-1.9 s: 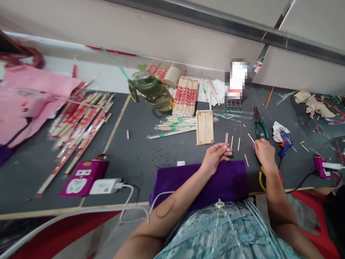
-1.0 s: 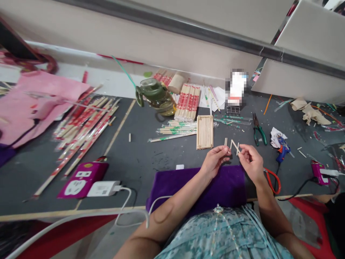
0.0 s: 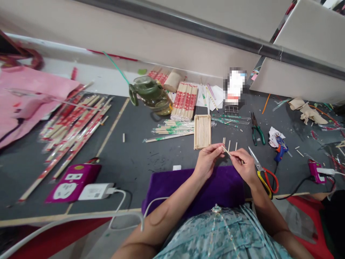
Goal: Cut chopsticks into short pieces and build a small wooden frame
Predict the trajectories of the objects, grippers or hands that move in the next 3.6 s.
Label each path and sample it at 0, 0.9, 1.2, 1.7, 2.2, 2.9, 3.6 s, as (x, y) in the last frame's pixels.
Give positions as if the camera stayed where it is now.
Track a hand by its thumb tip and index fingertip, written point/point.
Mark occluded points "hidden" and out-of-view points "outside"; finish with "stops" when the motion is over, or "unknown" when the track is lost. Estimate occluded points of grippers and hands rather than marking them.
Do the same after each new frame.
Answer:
yellow and red handled scissors: (263, 173) (263, 173) (263, 173) (263, 173) (263, 173) (266, 171) (249, 175)
bare wooden chopstick: (230, 154) (230, 153) (230, 156) (231, 158) (236, 142) (237, 138) (240, 140)
left hand: (225, 149)/(224, 145) (226, 151)/(225, 149) (225, 150)/(226, 155) (228, 159)/(226, 166) (228, 151)/(227, 156) (228, 147)/(228, 153) (228, 150)/(229, 157)
right hand: (232, 157)/(227, 155) (226, 153)/(227, 156) (229, 157)/(231, 160) (235, 160)/(234, 162) (258, 152)/(256, 149) (264, 183)/(265, 167) (248, 197)/(244, 171)

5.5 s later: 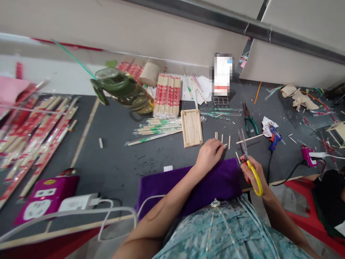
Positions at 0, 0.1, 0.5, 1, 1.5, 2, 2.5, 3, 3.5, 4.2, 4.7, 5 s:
yellow and red handled scissors: (249, 164) (249, 163) (248, 159) (242, 159) stops
bare wooden chopstick: (250, 139) (250, 139) (250, 139) (244, 135) (247, 135) (244, 136) stops
left hand: (223, 145)/(222, 150) (224, 143)/(223, 148) (225, 142)/(226, 141) (232, 142)/(229, 147) (233, 143)/(232, 146) (231, 143)/(229, 150) (231, 141)/(229, 149) (231, 143)/(229, 150) (231, 143)/(230, 151) (231, 144)/(228, 152) (232, 143)/(229, 151) (232, 143)/(230, 150)

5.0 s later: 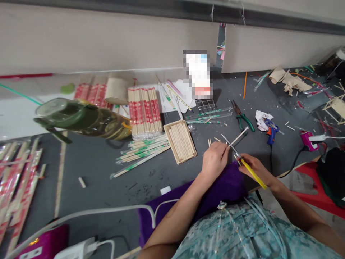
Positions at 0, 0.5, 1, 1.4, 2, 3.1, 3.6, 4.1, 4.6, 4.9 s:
yellow and red handled scissors: (243, 161) (245, 162) (244, 162) (245, 161) (245, 161) (245, 159) (245, 160) (245, 158) (250, 155) (251, 147)
bare wooden chopstick: (238, 138) (237, 140) (238, 138) (238, 139) (237, 138) (237, 138) (237, 139) (236, 137) (225, 129) (224, 127)
left hand: (228, 147)/(228, 154) (228, 149)/(229, 155) (229, 147)/(228, 155) (228, 147)/(228, 155) (229, 148)/(229, 154) (228, 147)/(228, 153) (228, 146)/(228, 154) (228, 146)/(228, 152) (219, 140)/(221, 144) (219, 140)/(222, 143)
right hand: (240, 169)/(238, 164) (239, 170)/(237, 164) (239, 169)/(238, 163) (240, 170)/(238, 162) (238, 169)/(238, 162) (239, 167)/(238, 160) (239, 169)/(238, 161) (239, 166)/(238, 160) (246, 161)/(244, 151) (252, 153)/(252, 140)

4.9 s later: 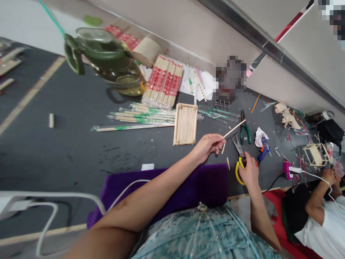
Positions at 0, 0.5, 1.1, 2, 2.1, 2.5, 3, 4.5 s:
bare wooden chopstick: (233, 130) (242, 143) (239, 141) (239, 145) (240, 146) (236, 142) (217, 127) (229, 136)
left hand: (224, 139)/(225, 143) (232, 148)/(230, 154) (231, 149)/(230, 154) (219, 146)/(221, 147) (219, 144)/(221, 145) (223, 145)/(224, 145) (218, 132)/(216, 133) (227, 145)/(225, 148)
right hand: (241, 164)/(244, 152) (240, 139)/(234, 145) (239, 135)/(234, 146) (232, 146)/(232, 150) (233, 146)/(233, 150) (230, 143)/(228, 145) (228, 142)/(226, 143) (225, 141)/(226, 133)

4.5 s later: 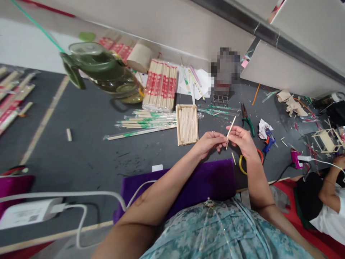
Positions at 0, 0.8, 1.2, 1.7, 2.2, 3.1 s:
bare wooden chopstick: (230, 130) (233, 131) (235, 130) (235, 129) (238, 128) (233, 127)
right hand: (227, 136)/(227, 128) (228, 135)/(229, 138) (229, 134)/(230, 137) (229, 133)/(231, 137) (229, 134)/(230, 138) (249, 159)/(250, 147)

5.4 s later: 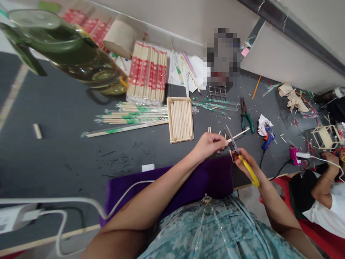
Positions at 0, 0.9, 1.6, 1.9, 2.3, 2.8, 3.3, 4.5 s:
bare wooden chopstick: (237, 135) (235, 133) (232, 134) stops
left hand: (230, 143)/(227, 148) (224, 140)/(224, 141) (223, 141)/(223, 146) (222, 140)/(220, 146) (222, 140)/(221, 146) (225, 143)/(222, 147) stops
right hand: (234, 161)/(232, 155) (230, 159)/(231, 156) (229, 161)/(228, 158) (227, 162)/(228, 159) (226, 160)/(227, 158) (231, 161)/(228, 159) (226, 162)/(227, 159) (226, 162)/(228, 158)

